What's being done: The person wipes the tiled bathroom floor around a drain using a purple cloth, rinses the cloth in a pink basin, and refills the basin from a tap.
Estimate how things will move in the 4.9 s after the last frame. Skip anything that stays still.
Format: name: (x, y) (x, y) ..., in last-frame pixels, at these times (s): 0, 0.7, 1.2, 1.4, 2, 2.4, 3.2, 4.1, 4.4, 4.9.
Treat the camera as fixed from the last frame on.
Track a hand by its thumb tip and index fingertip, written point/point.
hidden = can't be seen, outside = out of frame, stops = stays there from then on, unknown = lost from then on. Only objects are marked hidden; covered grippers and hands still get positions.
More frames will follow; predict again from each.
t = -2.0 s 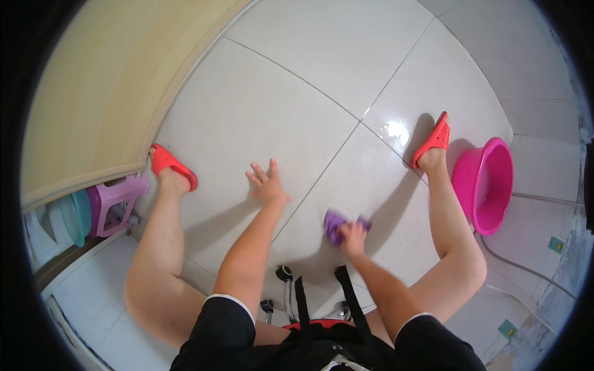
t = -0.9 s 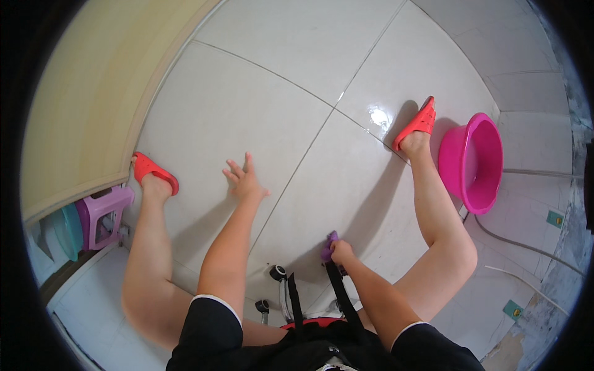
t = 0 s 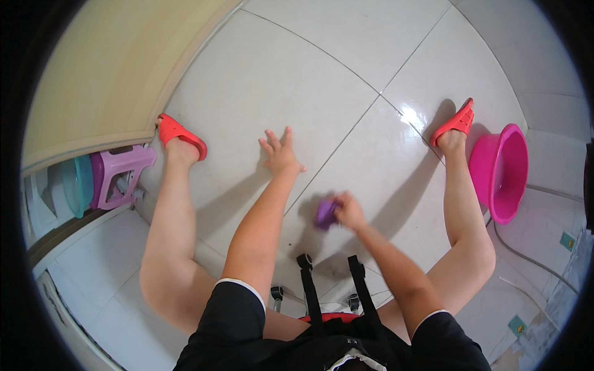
purple cloth: (327, 213) (319, 254) (328, 206) (343, 256) (358, 244) (347, 225) (546, 221) (444, 336) (398, 355) (372, 352)
left hand: (303, 171)/(286, 129) (279, 162)/(284, 136) (281, 167)/(284, 140) (294, 188)/(296, 159) (304, 202)/(300, 168) (301, 200)/(300, 169) (505, 131)/(492, 139) (454, 345)/(442, 341) (390, 360)/(389, 354) (355, 350)/(358, 347)
right hand: (337, 209)/(331, 202) (328, 259)/(321, 259) (326, 223)/(315, 204) (340, 272)/(335, 270) (355, 248)/(353, 245) (355, 222)/(348, 221) (538, 242)/(546, 220) (437, 344)/(439, 336) (396, 362)/(400, 354) (380, 350)/(373, 352)

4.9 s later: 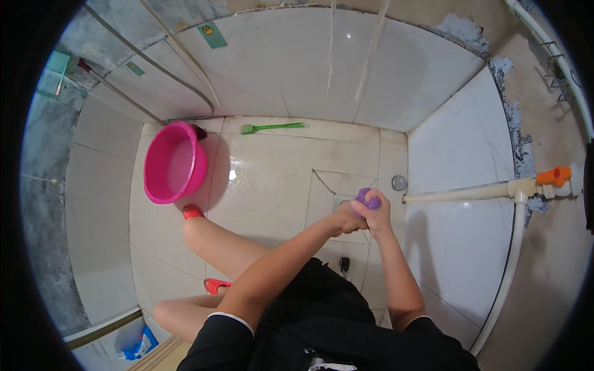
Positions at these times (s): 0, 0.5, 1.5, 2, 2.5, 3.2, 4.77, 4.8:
purple cloth: (368, 198) (375, 200) (379, 214) (373, 201) (156, 215) (134, 254) (216, 231) (216, 230)
left hand: (367, 227)/(366, 223) (373, 216)/(364, 210) (375, 227)/(368, 220) (370, 221)/(369, 188) (157, 234)/(147, 207) (106, 257)/(111, 246) (203, 234)/(195, 227) (204, 232)/(196, 225)
right hand: (353, 204)/(365, 203) (367, 198)/(374, 199) (377, 204)/(383, 211) (386, 178)/(381, 183) (148, 189)/(152, 186) (129, 219)/(131, 223) (216, 248)/(209, 239) (215, 246)/(208, 237)

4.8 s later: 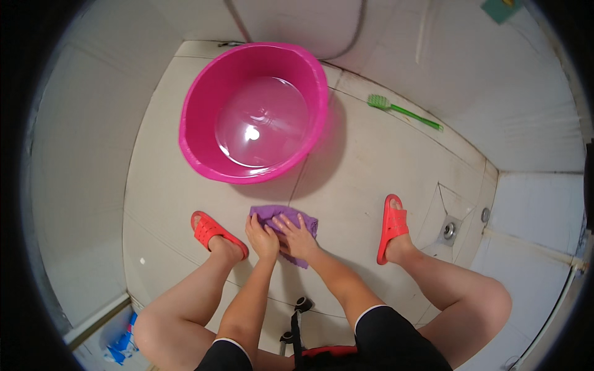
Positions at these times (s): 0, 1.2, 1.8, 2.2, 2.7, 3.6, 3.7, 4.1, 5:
purple cloth: (286, 226) (391, 160) (335, 207) (421, 211) (363, 158) (416, 186) (416, 186) (417, 187) (330, 106)
green scrub brush: (404, 111) (404, 111) (404, 111) (404, 111) (404, 111) (404, 117) (396, 126) (372, 168) (386, 181)
left hand: (266, 227)/(254, 214) (310, 239)/(295, 194) (312, 236)/(295, 191) unknown
right hand: (280, 248)/(270, 233) (372, 175)/(386, 159) (326, 229)/(328, 217) (410, 225)/(418, 214) (346, 178)/(352, 160) (402, 192)/(413, 182) (402, 193)/(414, 182) (400, 192)/(413, 181) (327, 120)/(325, 107)

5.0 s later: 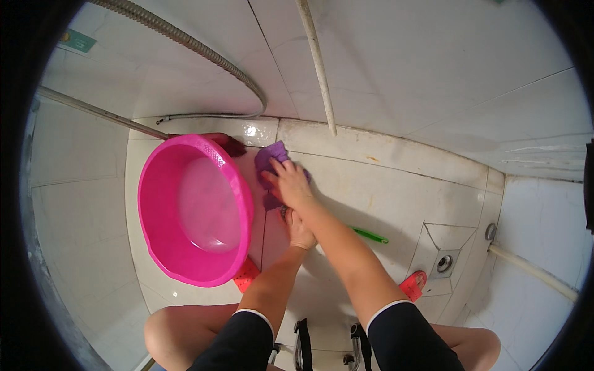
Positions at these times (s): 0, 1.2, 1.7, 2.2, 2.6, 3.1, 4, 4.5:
purple cloth: (275, 167) (345, 138) (433, 210) (412, 213) (413, 215) (386, 198) (409, 162) (449, 225)
green scrub brush: (357, 232) (333, 226) (338, 225) (337, 209) (354, 192) stops
left hand: (317, 220)/(312, 206) (309, 224)/(307, 215) (304, 217)/(303, 211) (306, 189)/(308, 186) (353, 216)/(353, 196) (359, 218)/(353, 199) (347, 216)/(347, 197) (397, 234)/(400, 188)
right hand: (275, 185)/(269, 171) (348, 159)/(346, 142) (421, 217)/(436, 205) (384, 229)/(396, 215) (385, 231)/(397, 217) (365, 205)/(371, 187) (394, 179)/(398, 162) (444, 228)/(452, 222)

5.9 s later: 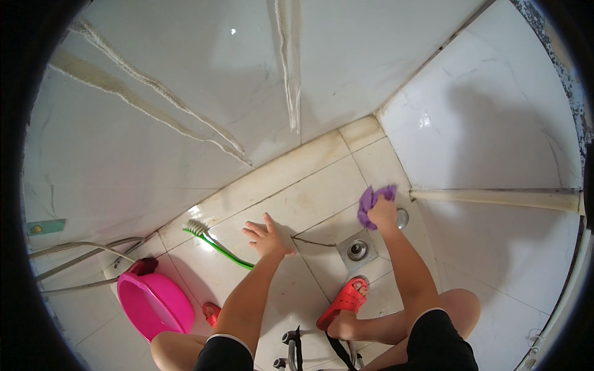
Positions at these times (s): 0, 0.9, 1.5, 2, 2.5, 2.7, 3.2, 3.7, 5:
purple cloth: (373, 202) (337, 235) (344, 252) (287, 316) (358, 262) (279, 278) (358, 275) (373, 297) (367, 286)
right hand: (373, 207)/(379, 199) (330, 248)/(333, 241) (340, 267)/(342, 256) (294, 329)/(288, 324) (353, 277)/(351, 266) (286, 296)/(280, 288) (354, 289)/(356, 279) (362, 296)/(381, 292) (361, 290)/(377, 282)

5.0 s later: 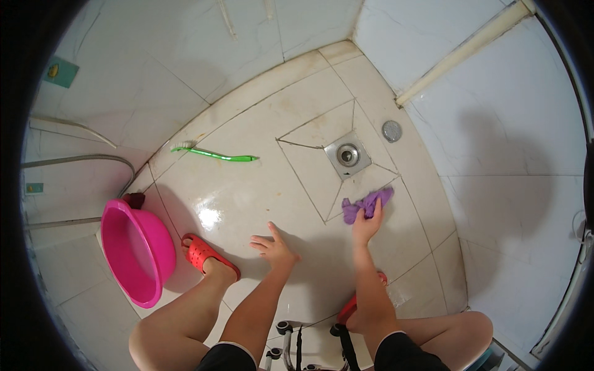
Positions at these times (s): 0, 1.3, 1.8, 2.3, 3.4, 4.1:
purple cloth: (367, 204) (340, 126) (357, 162) (377, 162) (360, 168) (364, 153)
left hand: (299, 257)/(267, 225) (301, 259)/(269, 226) (300, 253)/(268, 223) (337, 175)/(359, 193) (374, 174)/(372, 173) (361, 153)/(370, 161)
right hand: (360, 211)/(377, 199) (350, 145)/(342, 127) (361, 171)/(362, 154) (372, 171)/(389, 151) (346, 152)/(351, 151) (360, 135)/(369, 136)

